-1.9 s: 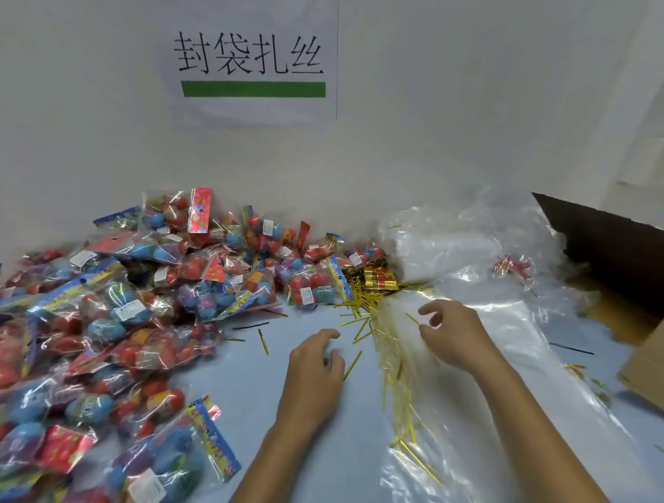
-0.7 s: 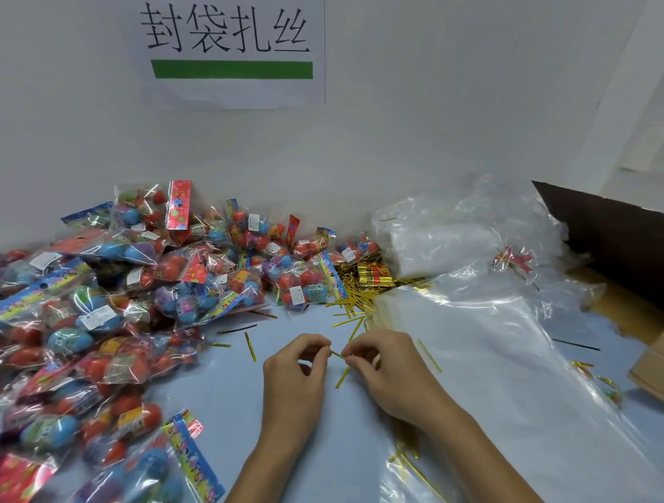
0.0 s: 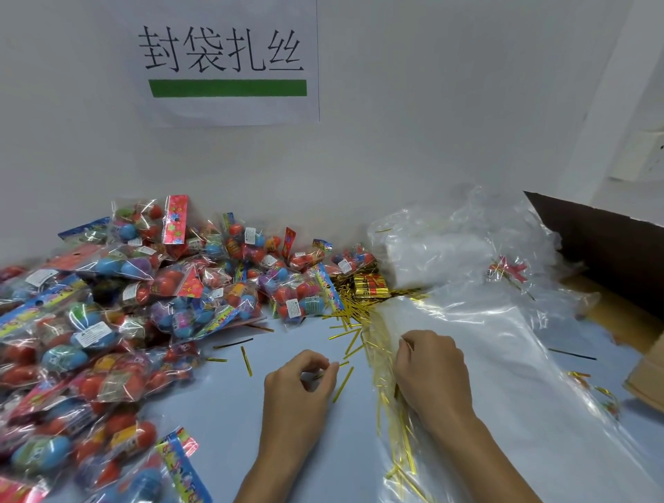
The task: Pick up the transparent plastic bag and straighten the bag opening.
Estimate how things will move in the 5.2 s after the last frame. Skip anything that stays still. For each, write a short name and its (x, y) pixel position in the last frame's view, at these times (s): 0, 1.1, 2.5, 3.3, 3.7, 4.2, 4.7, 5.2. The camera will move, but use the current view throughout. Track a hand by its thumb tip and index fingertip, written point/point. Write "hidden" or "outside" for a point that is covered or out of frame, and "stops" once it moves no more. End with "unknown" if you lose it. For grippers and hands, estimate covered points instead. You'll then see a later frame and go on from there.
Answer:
transparent plastic bag: (482, 399) (361, 388) (318, 399) (317, 404) (351, 401) (350, 385) (340, 388) (346, 386)
left hand: (337, 364)/(334, 374) (329, 366)/(323, 347) (269, 342)/(282, 327) (296, 346)/(303, 338) (322, 361)/(297, 327) (251, 346)/(252, 346) (264, 347)/(269, 341) (246, 378)/(261, 343)
right hand: (411, 343)/(416, 366) (337, 365)/(334, 336) (340, 397)/(308, 344) (314, 379)/(317, 317) (372, 333)/(362, 317) (452, 295)/(446, 291) (423, 294)/(414, 299) (433, 300)/(420, 303)

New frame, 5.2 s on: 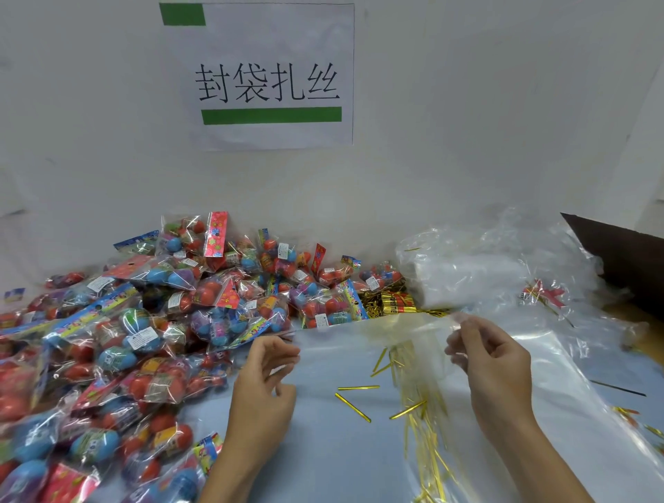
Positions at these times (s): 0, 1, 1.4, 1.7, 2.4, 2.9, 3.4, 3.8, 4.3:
transparent plastic bag: (373, 404) (381, 406) (371, 404) (358, 399) (350, 397) (345, 365) (344, 372) (345, 371) (342, 353)
left hand: (277, 389)/(293, 356) (292, 360)/(298, 361) (281, 353)/(278, 344) (268, 346)/(270, 344) (260, 336)/(239, 344) (386, 404)/(374, 374) (305, 368)/(308, 373) (324, 386)/(339, 373) (344, 369)/(343, 357)
right hand: (464, 322)/(450, 324) (479, 324)/(465, 327) (472, 323)/(461, 328) (444, 339)/(445, 326) (436, 332)/(437, 341) (370, 365)/(385, 380) (391, 370)/(404, 375) (378, 387)/(370, 356) (359, 367)/(358, 347)

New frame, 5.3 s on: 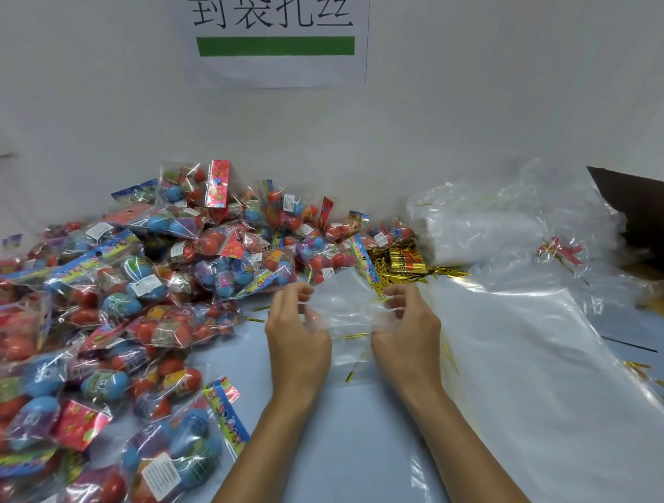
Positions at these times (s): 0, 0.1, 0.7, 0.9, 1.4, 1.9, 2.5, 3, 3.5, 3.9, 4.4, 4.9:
transparent plastic bag: (351, 316) (352, 303) (351, 316) (352, 325) (352, 319) (351, 302) (351, 306) (350, 301) (347, 311) (350, 308) (352, 308) (340, 310)
left hand: (309, 316)/(318, 290) (334, 327)/(340, 298) (315, 318)/(312, 287) (321, 343)/(332, 323) (312, 333)/(325, 313) (342, 304)/(322, 296) (298, 309)/(297, 285) (288, 321)/(296, 308) (280, 312)/(283, 318) (303, 316)/(292, 298) (349, 329)/(345, 287) (288, 291)/(305, 292)
right hand: (381, 324)/(380, 295) (368, 327)/(369, 295) (380, 317)/(383, 294) (371, 322)/(373, 321) (378, 320)/(380, 323) (384, 301)/(394, 301) (407, 299)/(412, 295) (408, 299)/(414, 294) (401, 314)/(400, 320) (405, 306)/(405, 314) (367, 326)/(379, 277) (362, 317)/(347, 307)

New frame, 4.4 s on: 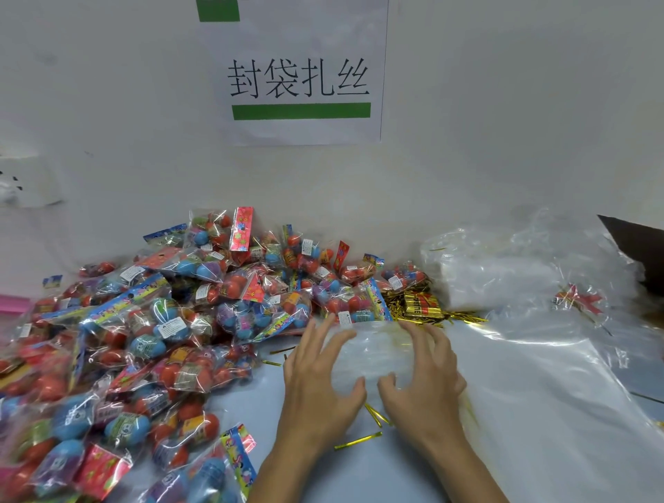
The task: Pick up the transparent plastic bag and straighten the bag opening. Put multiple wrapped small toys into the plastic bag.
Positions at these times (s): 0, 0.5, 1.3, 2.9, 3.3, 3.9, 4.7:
transparent plastic bag: (368, 355) (358, 358) (374, 360) (386, 365) (387, 363) (389, 369) (380, 368)
toy egg packet with blue header: (353, 306) (353, 306) (353, 306) (361, 307) (362, 310) (342, 300) (313, 303)
toy egg packet with red and blue header: (286, 313) (286, 313) (292, 305) (285, 342) stops
left hand: (366, 377)/(362, 334) (307, 337)/(323, 339) (307, 308)/(314, 276) (345, 293)/(349, 295) (367, 286)/(371, 289) (330, 294)/(337, 289) (339, 354)/(331, 324)
right hand: (384, 374)/(395, 324) (379, 365)/(364, 353) (404, 353)/(385, 330) (423, 361)/(402, 351) (421, 361)/(402, 351) (421, 358)/(403, 346) (346, 359)/(336, 336)

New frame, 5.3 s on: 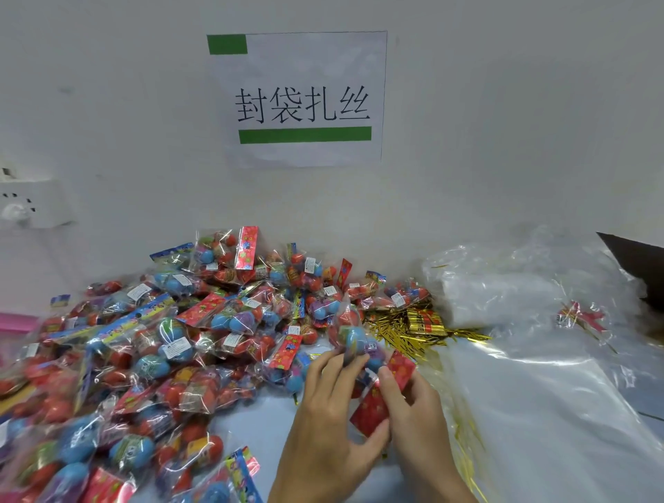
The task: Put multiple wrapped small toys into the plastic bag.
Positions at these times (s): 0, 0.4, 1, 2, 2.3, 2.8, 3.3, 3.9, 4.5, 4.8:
transparent plastic bag: (384, 389) (384, 389) (384, 389) (384, 389) (384, 389) (384, 389) (384, 389) (370, 399) (374, 384) (374, 381)
toy egg packet with blue header: (348, 337) (293, 337) (353, 348) (350, 402) (351, 403) (355, 398) (428, 358) (438, 350) (424, 341) (414, 345)
toy egg packet with red header: (373, 382) (370, 375) (383, 386) (362, 374) (365, 418) (373, 383) (436, 377) (443, 374) (437, 360) (431, 359)
left hand: (390, 415)/(371, 352) (318, 365)/(315, 345) (360, 398)/(367, 370) (321, 364)/(323, 345) (315, 359)/(331, 359) (337, 365)/(333, 351) (338, 417)/(348, 364) (325, 385)/(330, 388) (332, 381)/(343, 365) (348, 383)/(345, 349)
right hand: (376, 369)/(366, 363) (394, 369)/(372, 361) (377, 362)/(360, 353) (355, 391)/(353, 364) (353, 393)/(339, 372) (340, 400)/(349, 369) (419, 348)/(415, 340) (431, 342)/(430, 338) (415, 336)/(420, 323) (404, 345)/(421, 319)

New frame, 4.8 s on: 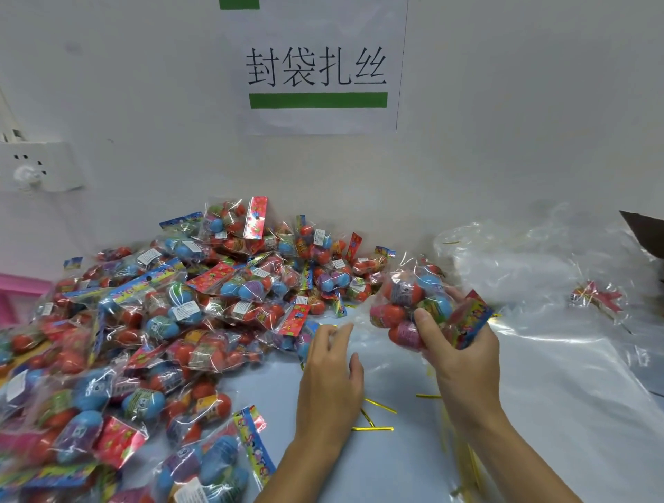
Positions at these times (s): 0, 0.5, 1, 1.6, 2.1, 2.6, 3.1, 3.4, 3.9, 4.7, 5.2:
transparent plastic bag: (382, 347) (380, 328) (381, 322) (401, 311) (401, 310) (411, 310) (412, 310) (420, 316) (401, 304) (409, 318) (410, 319)
toy egg packet with blue header: (425, 309) (404, 356) (419, 355) (444, 351) (439, 348) (436, 348) (442, 347) (453, 348) (436, 347) (436, 346) (441, 345)
toy egg packet with red header: (441, 327) (422, 380) (426, 386) (438, 375) (433, 374) (427, 377) (431, 376) (442, 374) (441, 366) (427, 371) (435, 365)
left hand: (355, 351)/(353, 318) (355, 352)/(348, 306) (364, 394)/(378, 320) (378, 385)/(413, 342) (378, 360)/(385, 359) (385, 359)/(396, 357) (398, 368)/(405, 368) (422, 386)/(419, 380) (414, 366)/(416, 325) (386, 354)/(374, 344) (378, 342)/(355, 320)
right hand: (415, 312)/(432, 288) (412, 351)/(398, 344) (410, 342)/(406, 342) (429, 335)/(436, 333) (428, 332)/(443, 325) (424, 333)/(421, 329) (418, 341)/(419, 345) (432, 339)/(434, 347) (407, 350)/(407, 349) (418, 338)/(409, 332) (423, 337)/(418, 328)

